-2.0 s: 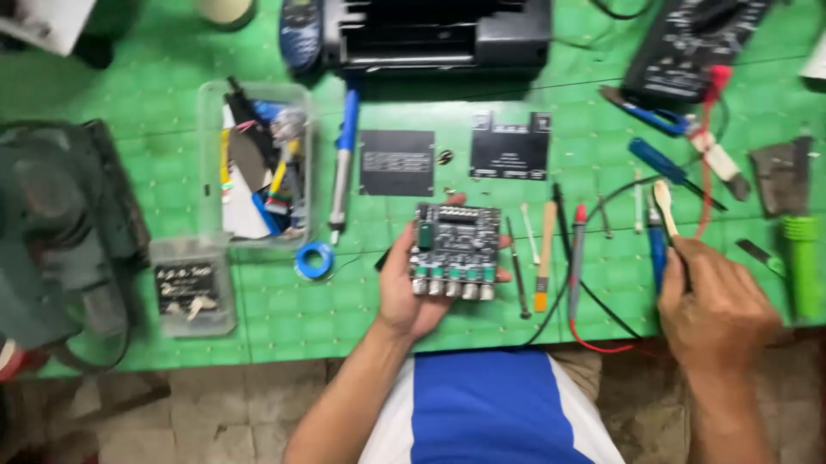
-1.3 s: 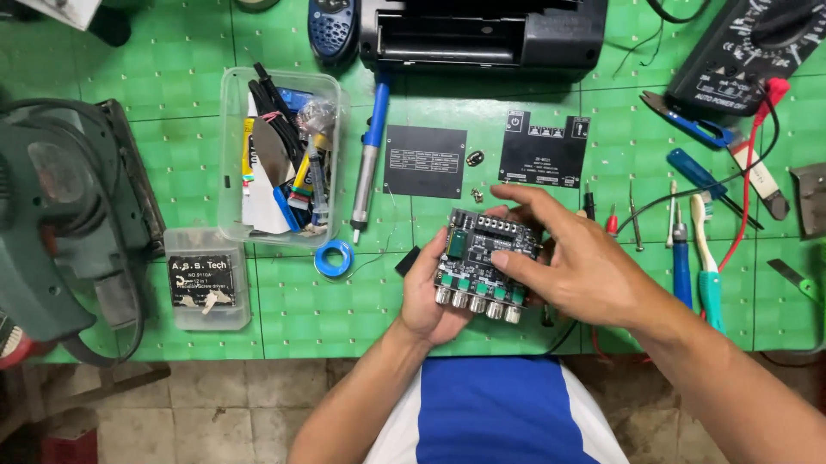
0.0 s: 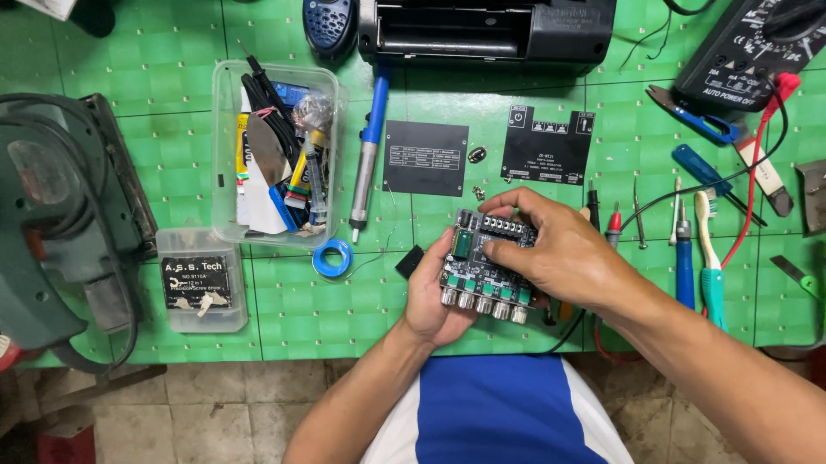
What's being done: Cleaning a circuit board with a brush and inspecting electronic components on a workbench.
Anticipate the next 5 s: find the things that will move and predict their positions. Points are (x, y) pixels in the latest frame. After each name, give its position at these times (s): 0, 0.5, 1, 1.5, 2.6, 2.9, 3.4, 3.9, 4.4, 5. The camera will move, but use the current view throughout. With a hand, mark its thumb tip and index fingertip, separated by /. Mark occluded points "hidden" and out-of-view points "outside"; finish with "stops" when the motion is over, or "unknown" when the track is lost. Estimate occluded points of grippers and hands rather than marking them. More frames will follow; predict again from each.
black circuit board with five knobs: (490, 264) (491, 265) (489, 266) (487, 267) (493, 264) (491, 263) (484, 259) (482, 255) stops
left hand: (453, 220)/(497, 229) (451, 219)/(496, 224) (452, 212)/(500, 214) (448, 221)/(512, 206) (448, 224)/(499, 223) (448, 224)/(496, 215) (440, 222)/(499, 193) (439, 225)/(497, 195) (436, 225)/(489, 194) (441, 231)/(487, 197)
right hand: (487, 256)/(481, 213) (483, 254)/(480, 212) (485, 255)/(479, 212) (519, 255)/(475, 205) (509, 263)/(474, 210) (499, 254)/(479, 210) (529, 209)/(502, 186) (529, 214)/(512, 206) (547, 251)/(538, 218) (468, 305)/(493, 237)

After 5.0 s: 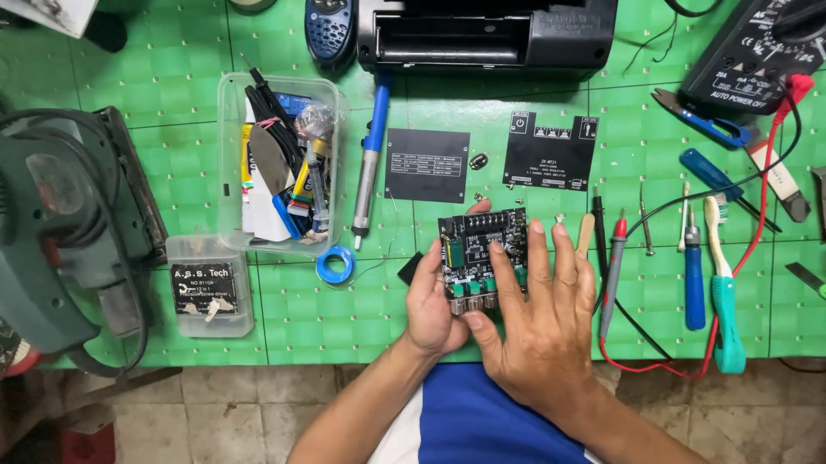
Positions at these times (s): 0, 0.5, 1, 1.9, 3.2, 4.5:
left hand: (443, 239)/(489, 204) (439, 236)/(485, 204) (441, 235)/(485, 204) (440, 236)/(486, 204) (441, 236)/(487, 204) (428, 250)/(476, 211)
right hand: (469, 313)/(494, 245) (466, 306)/(492, 242) (463, 303)/(482, 241) (462, 300)/(474, 244) (473, 309)/(500, 250) (572, 292)/(587, 290)

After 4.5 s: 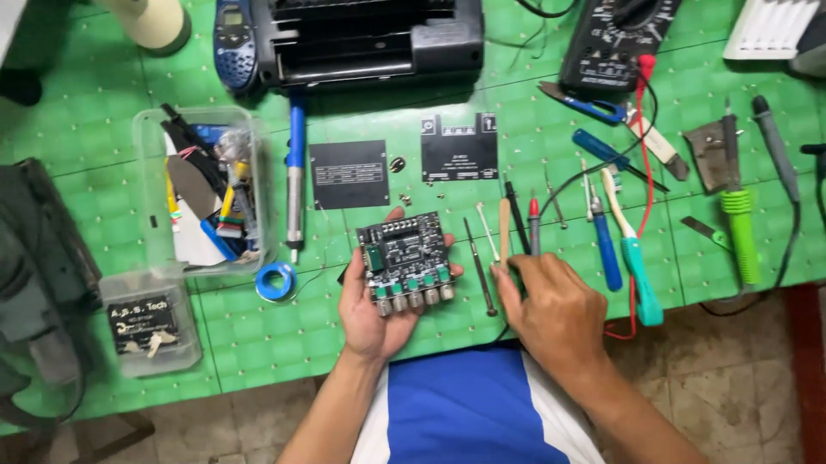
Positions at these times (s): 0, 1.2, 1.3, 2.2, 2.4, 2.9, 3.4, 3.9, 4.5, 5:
small wooden brush with orange bristles: (505, 245) (512, 210) (491, 218) (450, 261) (451, 266) (439, 277) (438, 268) (439, 284) (463, 252) (435, 272)
left hand: (356, 250)/(400, 209) (369, 244)/(419, 216) stops
right hand: (497, 270)/(510, 266) (498, 222)/(512, 192) (478, 223)/(475, 216) (445, 257)/(438, 248) (446, 262)/(445, 263) (441, 275)/(430, 279) (432, 269)/(423, 259) (434, 297)/(421, 273) (456, 249)/(447, 250) (427, 280)/(418, 267)

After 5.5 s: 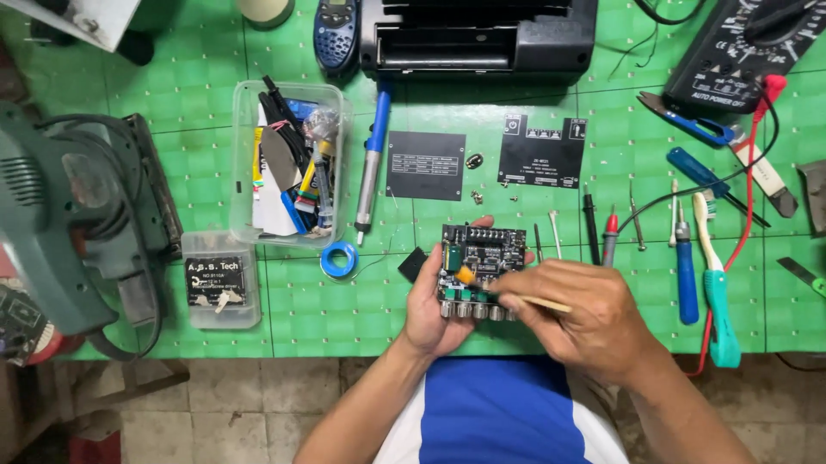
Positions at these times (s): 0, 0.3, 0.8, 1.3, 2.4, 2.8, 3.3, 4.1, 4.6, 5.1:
small wooden brush with orange bristles: (514, 294) (516, 277) (510, 291) (504, 270) (523, 285) (525, 294) (549, 305) (567, 278) (623, 264) (565, 248)
right hand: (500, 300)/(491, 289) (510, 271)/(495, 270) (496, 298)/(488, 284) (495, 268)/(485, 254) (509, 285)/(504, 279) (515, 299)/(506, 292) (543, 308)/(526, 300) (556, 281)/(545, 274) (610, 256)/(596, 252) (554, 244)/(561, 260)

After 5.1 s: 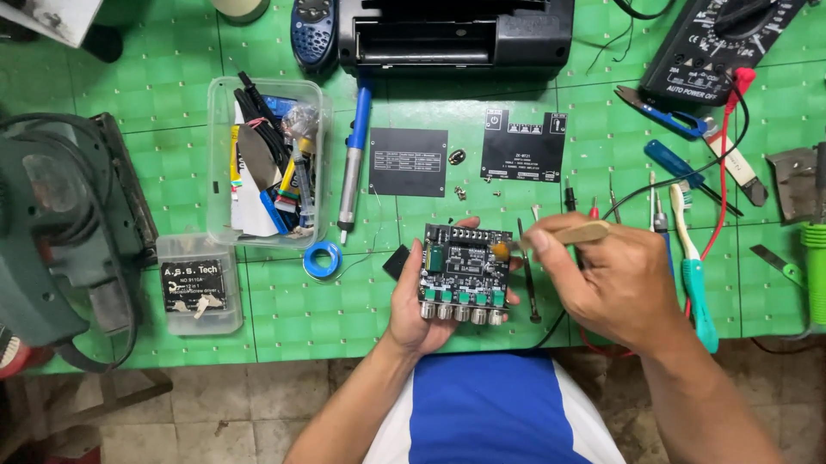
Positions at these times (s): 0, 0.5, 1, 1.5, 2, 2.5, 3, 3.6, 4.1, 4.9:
small wooden brush with orange bristles: (549, 240) (544, 240) (554, 213) (559, 206) (563, 231) (623, 255) (627, 269) (623, 259) stops
right hand: (537, 236)/(544, 252) (536, 236)/(530, 238) (537, 208)/(548, 218) (541, 204)/(549, 205) (548, 231)/(544, 229) (612, 245)/(658, 290) (604, 266)/(648, 286) (637, 248)/(640, 253) (464, 345)/(467, 268) (470, 331)/(479, 245)

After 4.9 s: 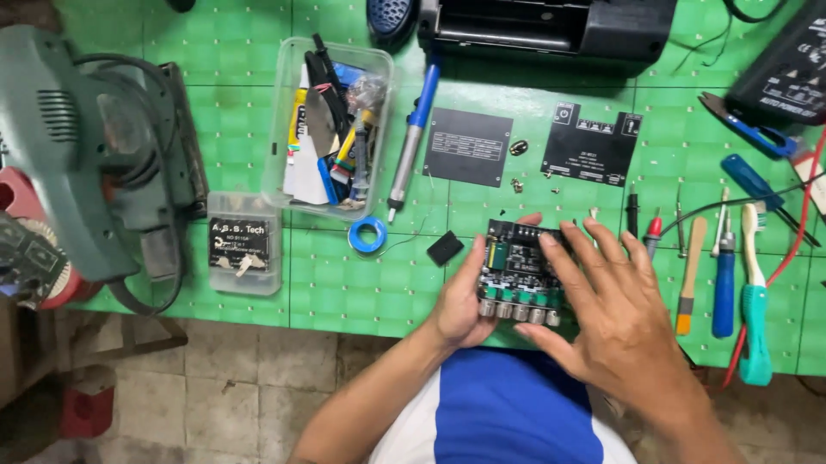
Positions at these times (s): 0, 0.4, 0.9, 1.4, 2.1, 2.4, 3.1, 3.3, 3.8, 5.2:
small black rectangular heatsink: (445, 249) (445, 249) (445, 249) (441, 249) (489, 264) (475, 249) (466, 238) (477, 240) (507, 235) (503, 245)
left hand: (482, 235)/(538, 218) (489, 251)/(540, 238) (442, 256)/(417, 236) (450, 252)/(431, 237) (500, 274)/(485, 254) (493, 259)/(466, 240) (479, 241)/(459, 223) (491, 249)/(472, 224) (498, 257)/(493, 228) (501, 263)/(495, 232)
right hand: (518, 326)/(544, 240) (533, 339)/(547, 247) (535, 336)/(537, 240) (517, 327)/(526, 229) (494, 264)/(503, 248) (488, 222)/(484, 232) (518, 192)/(498, 194) (498, 208)/(492, 203) (492, 246)/(496, 225) (493, 260)/(502, 237)

